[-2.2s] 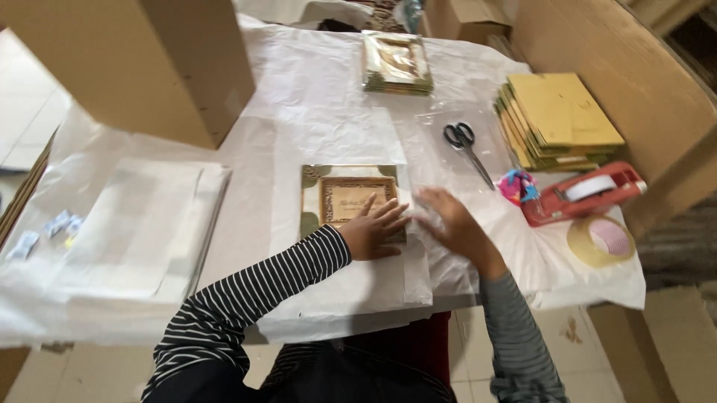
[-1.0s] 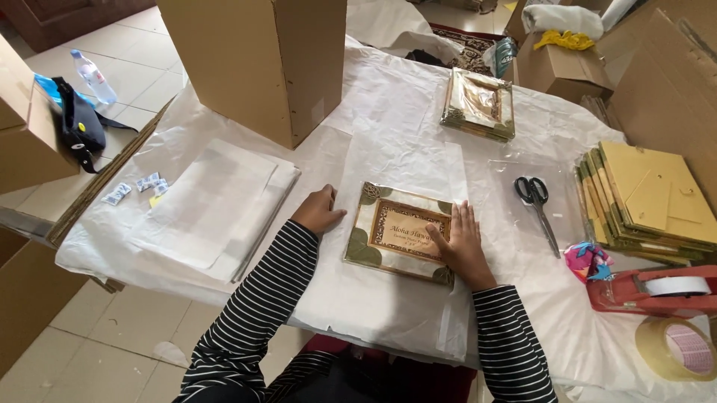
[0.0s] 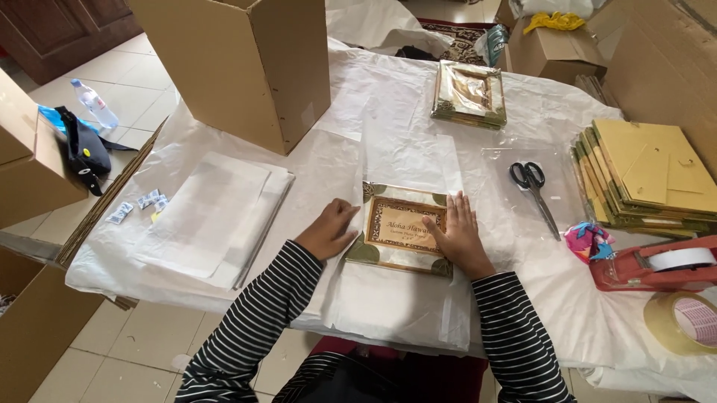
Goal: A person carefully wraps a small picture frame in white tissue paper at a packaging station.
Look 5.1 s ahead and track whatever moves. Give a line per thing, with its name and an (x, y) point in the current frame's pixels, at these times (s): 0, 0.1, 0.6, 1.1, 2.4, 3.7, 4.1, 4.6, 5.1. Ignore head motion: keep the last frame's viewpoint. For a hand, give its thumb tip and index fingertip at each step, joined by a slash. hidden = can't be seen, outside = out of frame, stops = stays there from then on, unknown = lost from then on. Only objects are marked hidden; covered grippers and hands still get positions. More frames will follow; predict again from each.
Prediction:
left hand: (355, 235)/(360, 208) (358, 236)/(362, 206) (388, 203)/(370, 176) (401, 164)/(380, 146) (368, 230)/(356, 199) (353, 265)/(366, 235) (363, 288)/(364, 238) (364, 277)/(364, 242) (364, 246)/(363, 188)

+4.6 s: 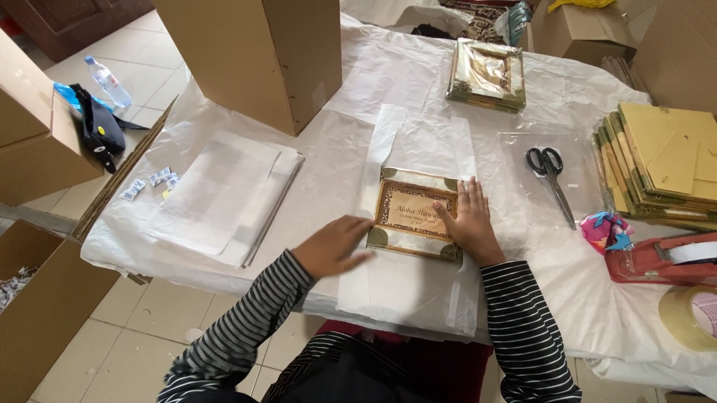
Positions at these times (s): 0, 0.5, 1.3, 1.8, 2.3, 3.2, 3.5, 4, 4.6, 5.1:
left hand: (374, 259)/(375, 224) (375, 229)/(375, 169) (389, 231)/(383, 189) (366, 251)/(380, 222) (358, 233)/(367, 231) (341, 255)/(355, 250) (347, 259)/(355, 250) (342, 252)/(361, 252) (344, 259)/(360, 258) (356, 252)/(361, 249)
right hand: (431, 203)/(458, 183) (431, 203)/(459, 183) (431, 202)/(458, 183) (425, 240)/(452, 211) (473, 267)/(460, 253) (471, 298)/(461, 279) (468, 290)/(458, 278) (463, 277)/(458, 273) (462, 285)/(457, 278) (466, 274)/(466, 272)

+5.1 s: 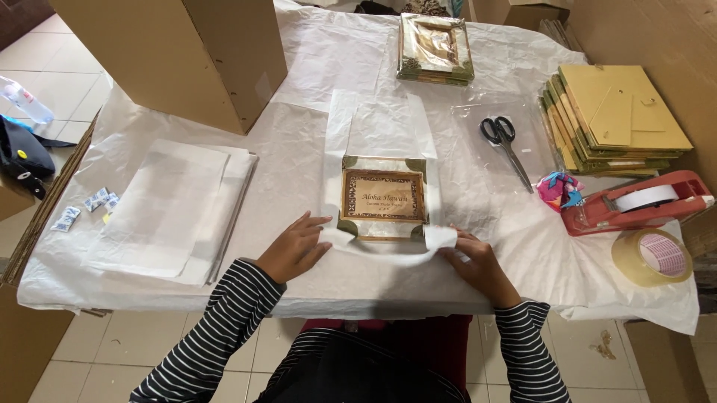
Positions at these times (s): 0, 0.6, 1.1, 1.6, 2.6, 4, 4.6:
left hand: (328, 246)/(333, 241) (328, 226)/(329, 231) (323, 255)/(332, 250) (322, 255)/(331, 248) (325, 225)/(332, 230) (330, 199)/(325, 210) (329, 192)/(323, 199)
right hand: (440, 251)/(439, 249) (447, 233)/(444, 238) (447, 257)/(441, 251) (447, 257)/(437, 251) (449, 233)/(446, 236) (442, 216)/(445, 220) (438, 210)/(442, 202)

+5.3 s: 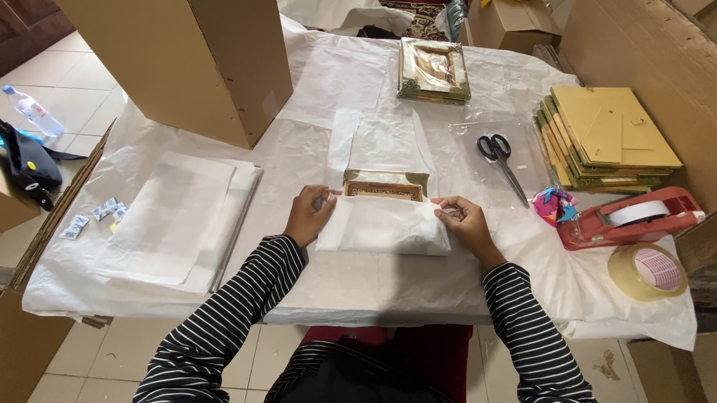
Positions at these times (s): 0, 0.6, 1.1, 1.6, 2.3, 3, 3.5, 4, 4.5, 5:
white tissue paper sheet: (383, 199) (383, 198) (383, 195) (384, 191) (382, 183) (382, 205) stops
left hand: (335, 199)/(329, 206) (335, 197)/(329, 193) (340, 197)/(333, 166) (343, 199)/(340, 167) (341, 201)/(337, 164) (339, 200)/(332, 172) (340, 202)/(328, 170) (341, 200)/(340, 176) (331, 197)/(338, 195) (328, 210)/(338, 205)
right hand: (434, 214)/(440, 208) (437, 209)/(439, 202) (434, 210)/(438, 171) (433, 210)/(430, 172) (429, 212)/(426, 169) (425, 212)/(428, 173) (426, 210)/(426, 177) (431, 206)/(436, 197) (437, 212)/(438, 205) (437, 217)/(438, 194)

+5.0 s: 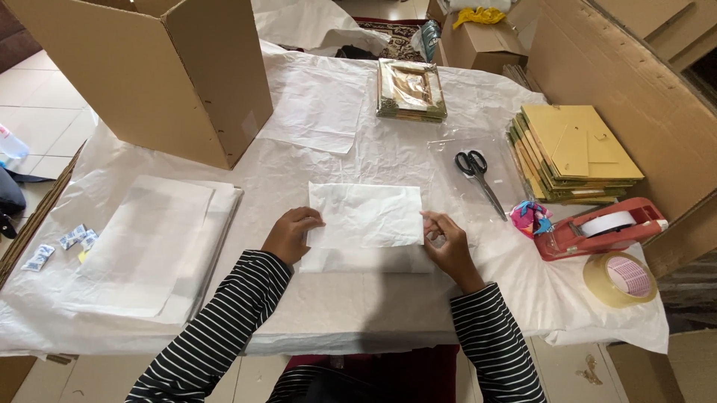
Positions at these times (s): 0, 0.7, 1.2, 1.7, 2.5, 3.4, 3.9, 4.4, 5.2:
left hand: (311, 232)/(321, 227) (308, 249)/(320, 241) (309, 248)/(319, 243) (309, 247)/(317, 243) (305, 224)/(307, 228) (307, 227)/(316, 223) stops
right hand: (421, 236)/(421, 213) (415, 240)/(417, 234) (414, 246)/(411, 238) (414, 250)/(412, 242) (412, 249)/(411, 241) (409, 252)/(410, 242) (410, 249)/(413, 240) (411, 251)/(414, 233) (421, 237)/(415, 225)

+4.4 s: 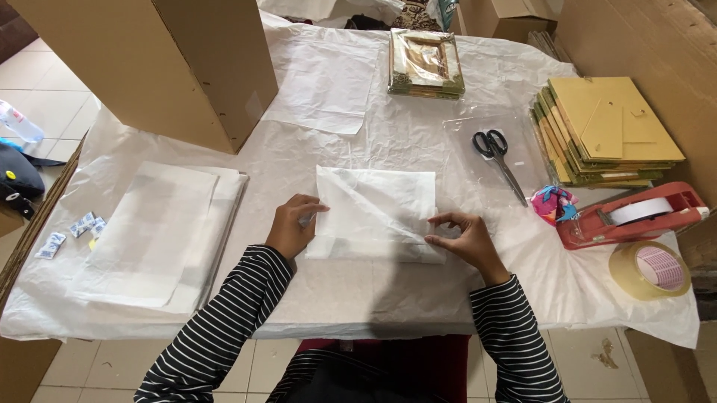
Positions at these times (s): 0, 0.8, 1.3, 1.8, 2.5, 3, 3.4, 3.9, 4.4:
right hand: (425, 241)/(428, 222) (435, 226)/(429, 213) (432, 222)/(428, 214) (431, 222)/(427, 217) (432, 223)/(430, 224) (430, 226)/(427, 227) (431, 227)/(428, 228) (403, 248)/(407, 231) (373, 243)/(378, 244)

